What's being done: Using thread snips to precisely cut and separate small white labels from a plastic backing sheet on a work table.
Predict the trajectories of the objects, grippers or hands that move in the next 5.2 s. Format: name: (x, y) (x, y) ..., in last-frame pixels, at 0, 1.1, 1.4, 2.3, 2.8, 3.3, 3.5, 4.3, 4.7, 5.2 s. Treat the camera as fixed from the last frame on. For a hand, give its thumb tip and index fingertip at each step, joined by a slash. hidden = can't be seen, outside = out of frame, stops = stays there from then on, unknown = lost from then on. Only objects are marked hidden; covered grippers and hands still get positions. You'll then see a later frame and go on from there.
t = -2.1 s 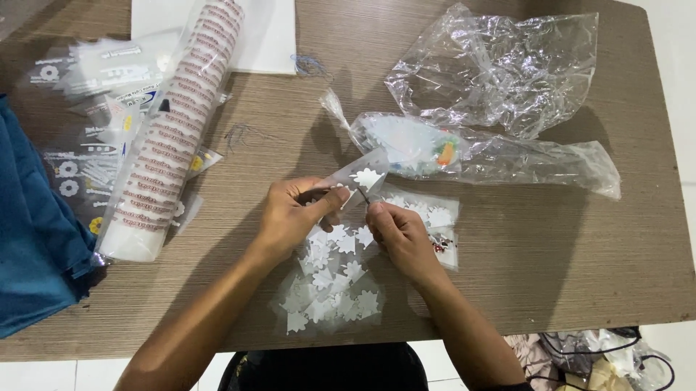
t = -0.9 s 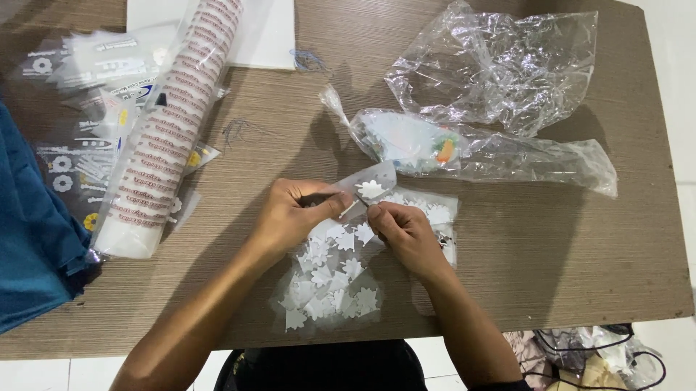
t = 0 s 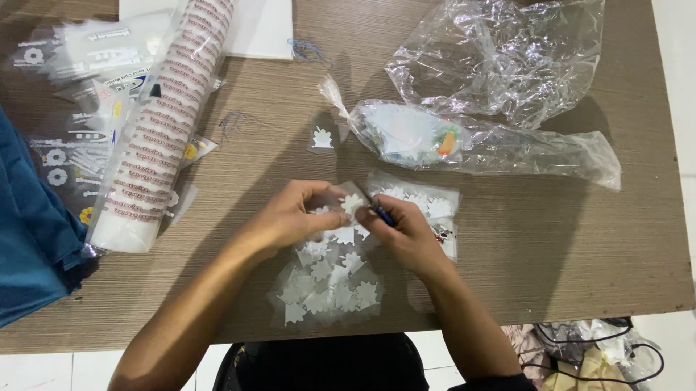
blue-handled thread snips: (380, 211) (367, 197) (363, 202) (348, 214) (370, 212) (437, 198) (437, 203) (439, 202) (441, 199) (434, 201)
clear strip of white labels: (344, 204) (353, 177) (348, 183) (341, 217) (338, 230) hidden hidden hidden hidden hidden
single cut white label: (322, 138) (322, 138) (322, 138) (322, 138) (322, 138) (322, 138) (322, 138) (325, 142) (320, 156) (320, 170)
left hand: (346, 219)/(351, 204) (347, 192)/(347, 195) (346, 192)/(345, 200) (353, 232)/(347, 236) (356, 251)/(347, 241) (334, 179)/(310, 187) (332, 179)/(310, 183) (348, 200)/(340, 151) (367, 246)/(372, 183) (366, 272)/(376, 220)
right hand: (358, 217)/(364, 231) (377, 198)/(368, 229) (372, 201)/(369, 235) (356, 212)/(362, 245) (350, 225)/(348, 231) (419, 201)/(422, 185) (422, 216)/(424, 185) (425, 211)/(430, 186) (421, 211)/(431, 187) (405, 231)/(429, 179)

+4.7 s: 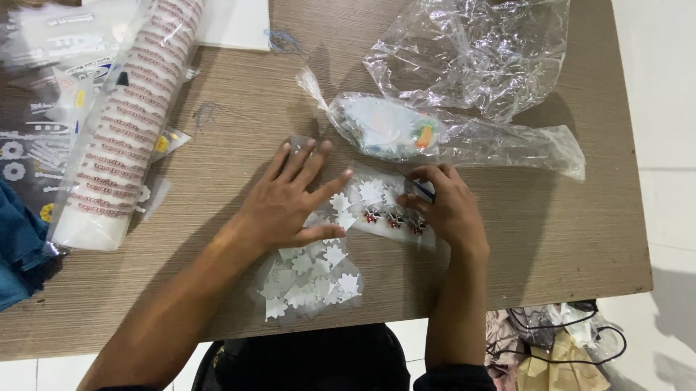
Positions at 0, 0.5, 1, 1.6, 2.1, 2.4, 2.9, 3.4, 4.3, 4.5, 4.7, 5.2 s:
blue-handled thread snips: (419, 188) (412, 190) (415, 186) (411, 188) (413, 186) (424, 184) (442, 168) (432, 179) (384, 166) (388, 171) (395, 173) (352, 174)
single cut white label: (298, 146) (298, 160) (298, 174) (298, 190) (299, 192) (300, 192) (301, 194) hidden hidden hidden hidden hidden
clear strip of white labels: (387, 192) (387, 192) (387, 192) (387, 192) (394, 185) (395, 182) (399, 173) (376, 192) (325, 183) (327, 181) (329, 181) (292, 149)
left hand: (347, 235)/(351, 172) (346, 261)/(355, 209) (331, 221)/(329, 172) (348, 261)/(345, 240) (349, 242)/(347, 214) (338, 207)/(340, 186) (326, 188)/(327, 161) (290, 179)/(336, 156) (323, 197)/(324, 179) (345, 204)/(319, 190) (342, 197)/(323, 202) (318, 154)/(310, 174)
right hand: (399, 201)/(409, 177) (384, 220)/(407, 169) (393, 208)/(411, 170) (397, 199)/(410, 164) (399, 196)/(415, 166) (406, 193)/(426, 170) (426, 176)/(430, 179) (415, 188)/(411, 190) (362, 165)/(362, 166) (365, 164)/(367, 161) (370, 163)/(372, 156) (363, 178)/(344, 204)

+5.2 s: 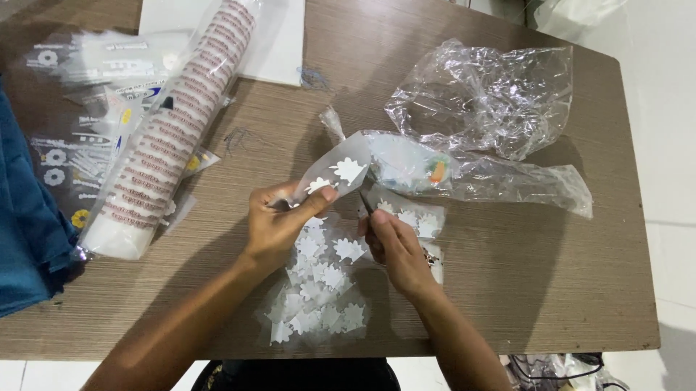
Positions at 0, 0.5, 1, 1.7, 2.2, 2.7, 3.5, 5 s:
clear strip of white labels: (323, 185) (332, 194) (335, 196) (340, 203) (343, 207) (344, 214) (344, 218) (328, 181)
left hand: (341, 187)/(331, 205) (357, 193)/(346, 211) (348, 203)/(341, 214) (347, 216)/(344, 218) (352, 222)/(348, 224) (356, 229)/(347, 230) (359, 234)/(346, 238) (334, 189)/(334, 181)
right hand: (379, 212)/(358, 235) (370, 216)/(358, 244) (369, 214)/(361, 248) (369, 214)/(362, 247) (365, 215)/(365, 251) (364, 214)/(357, 249) (362, 216)/(359, 250) (371, 211)/(363, 239)

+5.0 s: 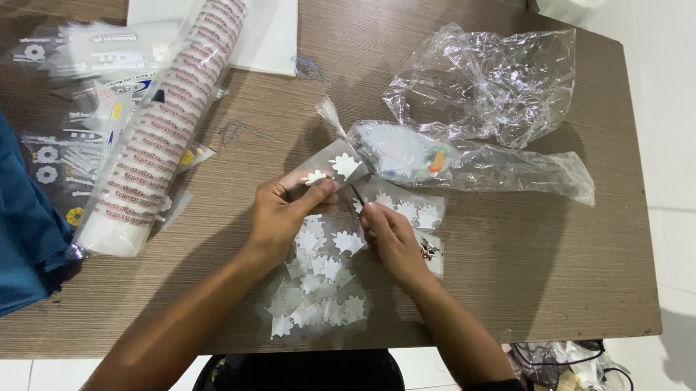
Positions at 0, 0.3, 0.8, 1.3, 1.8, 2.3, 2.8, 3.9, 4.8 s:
blue-handled thread snips: (360, 200) (355, 204) (353, 202) (354, 202) (354, 205) (376, 207) (417, 187) (396, 199) (374, 207)
clear strip of white labels: (326, 173) (339, 184) (340, 187) (345, 193) (342, 210) (340, 212) hidden hidden hidden
clear strip of white labels: (407, 209) (407, 209) (407, 209) (407, 209) (407, 209) (407, 209) (393, 210) (360, 200) (356, 195)
left hand: (333, 182)/(332, 173) (344, 194)/(344, 187) (344, 198)/(348, 194) (352, 206)/(350, 211) (360, 222)/(353, 225) (353, 220)/(335, 216) (360, 234)/(371, 207) (364, 213)/(361, 207) (347, 201)/(349, 207)
right hand: (371, 203)/(364, 231) (365, 206)/(361, 237) (365, 208)/(358, 239) (364, 207)/(358, 239) (359, 206)/(354, 240) (362, 218)/(361, 229) (399, 197)/(411, 189) (372, 205)/(375, 216) (384, 204)/(385, 238)

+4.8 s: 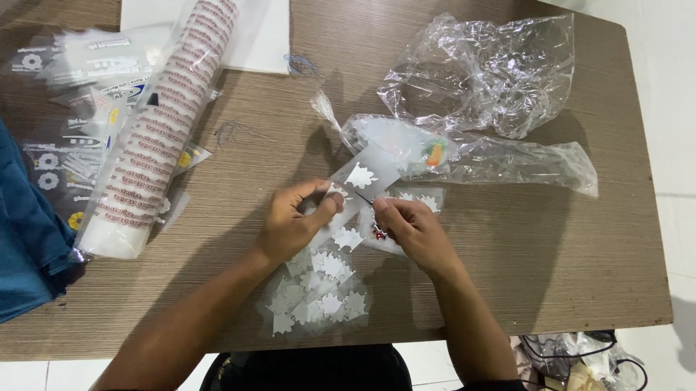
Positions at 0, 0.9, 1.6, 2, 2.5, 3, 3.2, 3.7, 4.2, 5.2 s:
blue-handled thread snips: (370, 202) (361, 205) (352, 207) (376, 206) (374, 196) (369, 203) (363, 204) (357, 206) (354, 209) (361, 225)
clear strip of white labels: (348, 190) (354, 203) (347, 209) (338, 213) (337, 184) (329, 176) (339, 185) (344, 192) (344, 202) (334, 210)
left hand: (341, 196)/(344, 202) (349, 210)/(349, 213) (348, 219)/(344, 231) (347, 209)/(354, 213) (335, 195)/(337, 190) (331, 190)/(332, 187) (338, 200)/(340, 190) (344, 206)/(348, 200) (348, 216)/(351, 211) (329, 212)/(324, 225)
right hand: (379, 198)/(381, 232) (368, 201)/(372, 237) (359, 205)/(368, 242) (354, 210)/(359, 227) (384, 191)/(375, 220) (373, 200)/(376, 231) (370, 202)/(370, 234) (364, 204)/(370, 238) (361, 204)/(367, 238) (348, 235)/(352, 245)

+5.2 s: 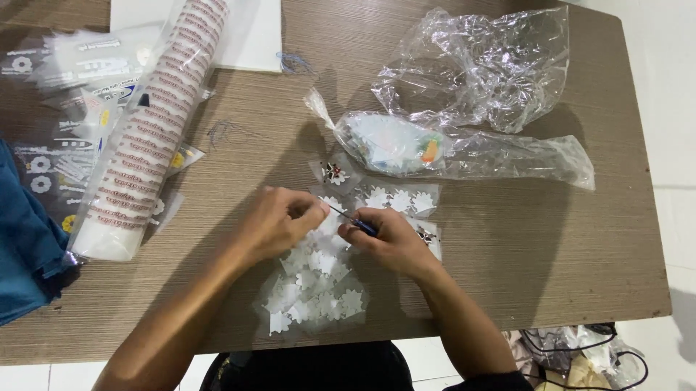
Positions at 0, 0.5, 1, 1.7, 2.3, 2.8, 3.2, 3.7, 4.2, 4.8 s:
blue-handled thread snips: (357, 223) (395, 193) (426, 189) (427, 193) (382, 206) (397, 196) (407, 206) (433, 226) (451, 226) (411, 185)
clear strip of white labels: (400, 200) (377, 200) (383, 201) (385, 219) (366, 225) (374, 220) (369, 216) (378, 214) (383, 216) (310, 168)
left hand: (324, 211)/(320, 224) (337, 220)/(343, 191) (345, 236)/(350, 200) (341, 217)/(337, 191) (349, 234)/(353, 210) (349, 218)/(354, 200) (350, 222)/(349, 182) (343, 222)/(332, 177) (351, 220)/(347, 175) (309, 172)/(306, 161)
right hand: (343, 234)/(348, 243) (374, 203)/(390, 183) (408, 206)/(420, 179) (406, 208)/(416, 196) (369, 236)/(385, 205) (386, 205)/(399, 189) (385, 229)/(388, 193) (413, 227)/(415, 206) (415, 225)/(423, 214) (381, 169)/(381, 165)

